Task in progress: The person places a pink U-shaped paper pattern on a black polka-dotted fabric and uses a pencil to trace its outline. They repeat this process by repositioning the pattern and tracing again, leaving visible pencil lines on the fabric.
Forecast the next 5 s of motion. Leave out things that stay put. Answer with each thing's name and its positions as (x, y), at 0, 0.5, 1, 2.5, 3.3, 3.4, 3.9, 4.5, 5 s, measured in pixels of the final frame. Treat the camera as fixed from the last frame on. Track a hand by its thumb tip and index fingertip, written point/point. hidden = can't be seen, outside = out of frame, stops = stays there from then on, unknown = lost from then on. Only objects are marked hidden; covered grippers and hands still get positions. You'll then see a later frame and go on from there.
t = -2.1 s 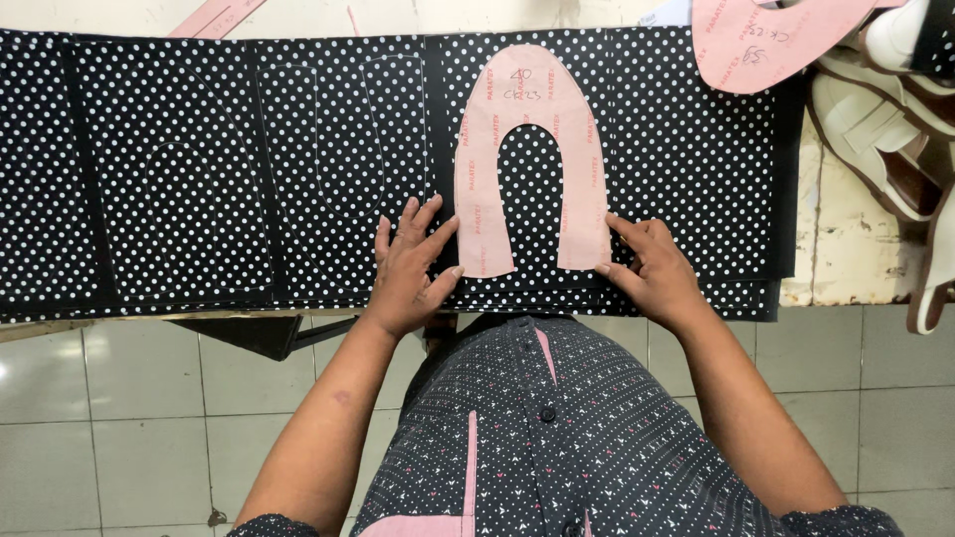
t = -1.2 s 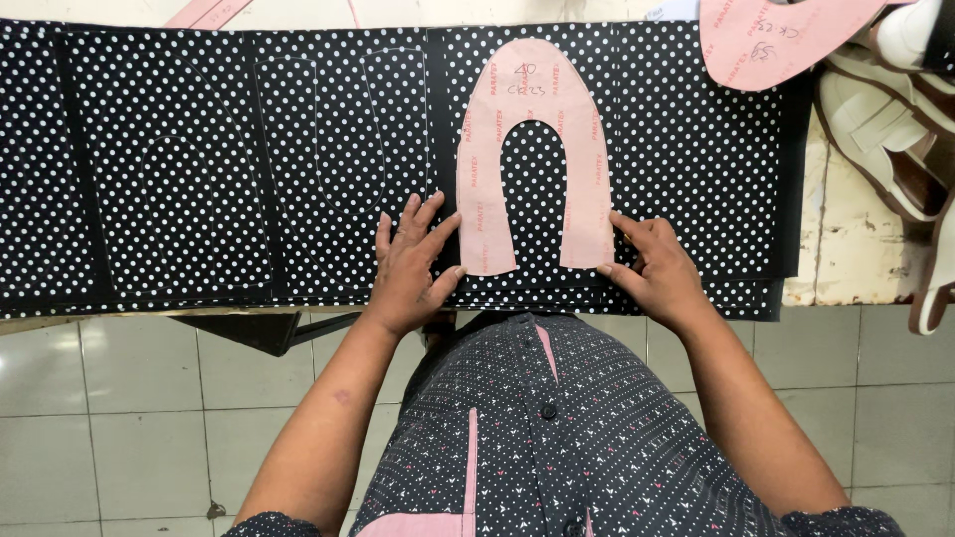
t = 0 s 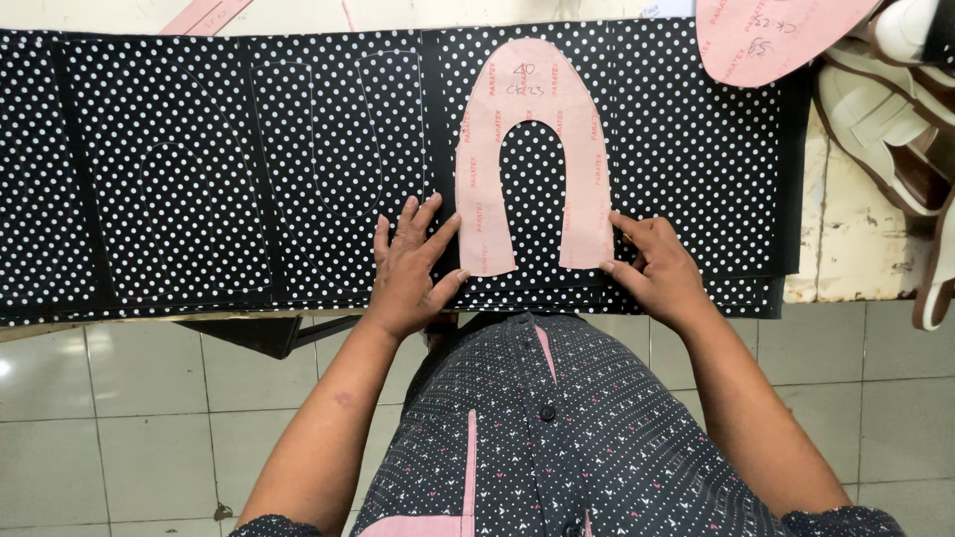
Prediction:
pink U-shaped paper pattern: (531, 98) (533, 99) (534, 103) (538, 118) (539, 118) (538, 118) (538, 114) (537, 107) (535, 101)
left hand: (465, 276)/(458, 219) (464, 272)/(459, 218) (464, 273)/(462, 224) (464, 290)/(465, 232) (477, 293)/(464, 228) (476, 292)/(463, 228) (474, 287)/(463, 225) (473, 279)/(459, 224) (471, 274)/(458, 222)
right hand: (607, 268)/(610, 216) (608, 267)/(612, 217) (610, 266)/(614, 216) (617, 280)/(618, 228) (618, 282)/(620, 233) (617, 281)/(619, 232) (613, 278)/(618, 233) (611, 272)/(615, 229) (610, 266)/(615, 224)

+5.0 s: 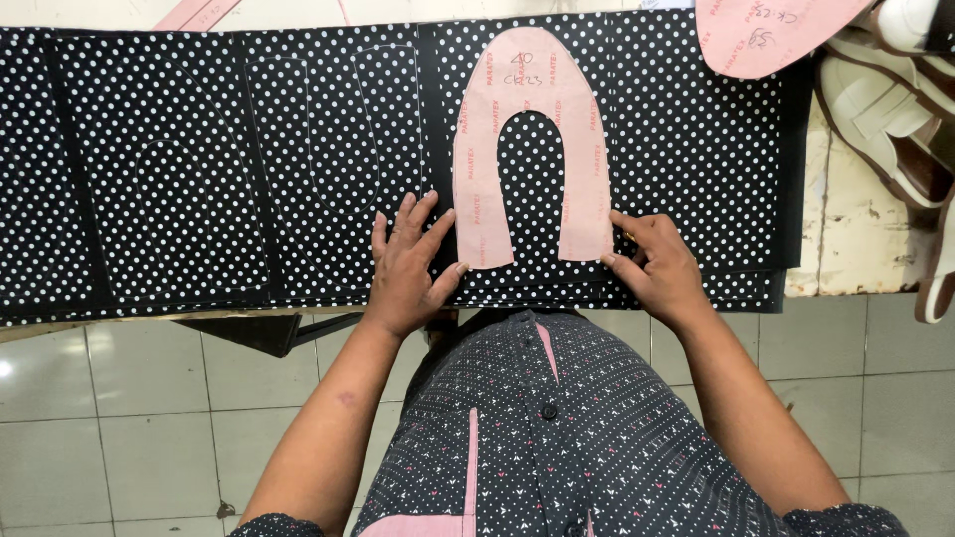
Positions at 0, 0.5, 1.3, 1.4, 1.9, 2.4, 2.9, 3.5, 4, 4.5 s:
left hand: (465, 268)/(451, 214) (460, 265)/(458, 221) (463, 271)/(458, 225) (464, 270)/(458, 224) (464, 273)/(457, 225) (466, 273)/(459, 225) (465, 275)/(460, 226) (466, 275)/(460, 229) (462, 272)/(462, 232) (504, 224)/(517, 200)

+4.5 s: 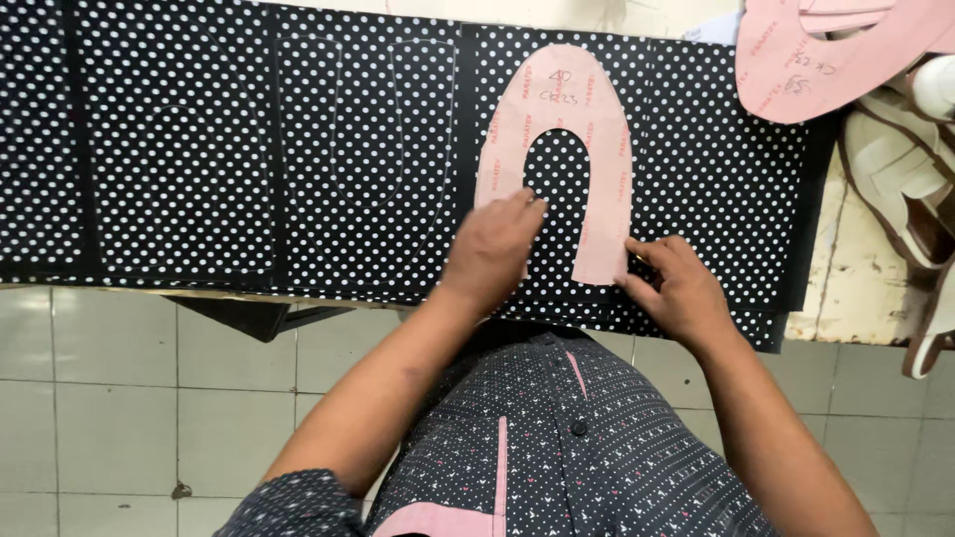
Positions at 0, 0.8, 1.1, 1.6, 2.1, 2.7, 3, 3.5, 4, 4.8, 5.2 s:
pink U-shaped paper pattern: (558, 109) (564, 118) (563, 116) (562, 112) (560, 111) (562, 108) (564, 108) (564, 106) (569, 107) (576, 92) (573, 111)
thin yellowish pencil: (639, 258) hidden hidden (643, 151) (649, 149) (648, 145) (651, 145) (652, 143) (499, 243) (494, 167) (536, 63)
left hand: (520, 232)/(537, 208) (484, 248)/(485, 195) (486, 249)/(485, 194) (511, 215)/(522, 179) (522, 237)/(541, 209) (526, 265)/(551, 247) (587, 266)/(551, 193) (600, 265)/(555, 193) (586, 257)/(574, 211) (610, 268)/(613, 212) (608, 263)/(619, 207)
right hand: (622, 280)/(629, 244) (617, 182)/(629, 129) (615, 180)/(627, 127) (625, 189)/(626, 127) (635, 197)/(628, 127) (635, 194)/(628, 126) (634, 192)/(630, 124) (635, 183)/(634, 128) (498, 250)/(496, 245) (504, 167)/(502, 171) (537, 57)/(541, 60)

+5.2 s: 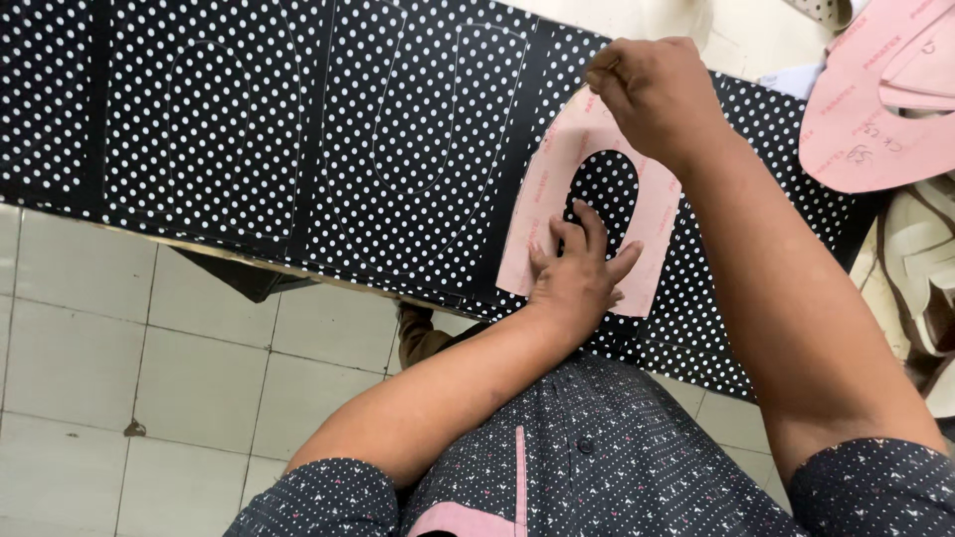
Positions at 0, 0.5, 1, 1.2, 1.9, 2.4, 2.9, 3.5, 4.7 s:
pink U-shaped paper pattern: (613, 134) (619, 132) (617, 139) (615, 142) (612, 148) (608, 151) (605, 151) (599, 152) (593, 149)
thin yellowish pencil: (591, 81) (664, 69) (678, 270) (661, 322) (620, 335) (603, 334) (598, 317) (615, 265) (551, 223)
left hand: (616, 294)/(639, 241) (618, 297)/(641, 244) (615, 302)/(634, 253) (612, 303)/(633, 252) (598, 301)/(614, 251) (593, 302)/(609, 253) (561, 280)/(599, 245) (517, 267)/(533, 228) (510, 270)/(525, 232)
right hand: (593, 75)/(596, 79) (672, 68)/(671, 70) (684, 277)/(686, 273) (667, 332)/(671, 324) (626, 347)/(626, 339) (605, 344)/(605, 337) (606, 327)/(609, 323) (623, 272)/(625, 271) (557, 234)/(560, 227)

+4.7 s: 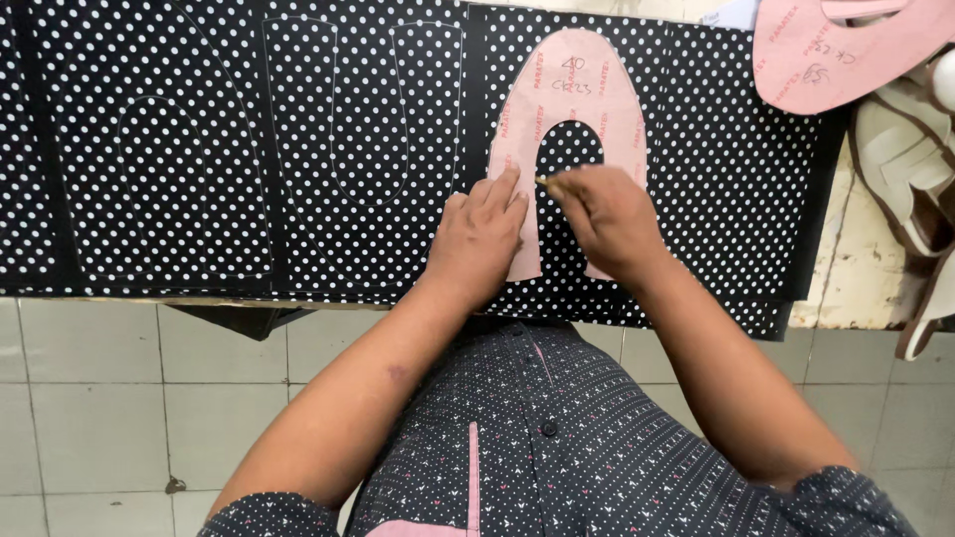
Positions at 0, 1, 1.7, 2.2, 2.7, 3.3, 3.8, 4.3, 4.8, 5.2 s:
pink U-shaped paper pattern: (571, 98) (558, 104) (554, 100) (548, 101) (544, 97) (626, 83) (769, 350) (717, 291) stops
thin yellowish pencil: (545, 182) (537, 291) (483, 291) (476, 292) (578, 258) (701, 216) (773, 189) (839, 165) (880, 72) (818, 265)
left hand: (513, 241)/(521, 199) (500, 259)/(500, 202) (497, 255)/(496, 200) (493, 257)/(492, 201) (487, 251)/(486, 195) (495, 230)/(482, 163) (620, 257)/(610, 214) (657, 273)/(650, 221) (648, 274)/(645, 225) (665, 290)/(663, 242)
right hand: (553, 192)/(555, 184) (544, 298)/(547, 291) (486, 303)/(487, 298) (486, 300)/(486, 295) (593, 254)/(592, 236) (670, 224)/(675, 227) (953, 299)/(950, 290) (804, 182)/(822, 159) (849, 77)/(858, 40) (793, 266)/(792, 247)

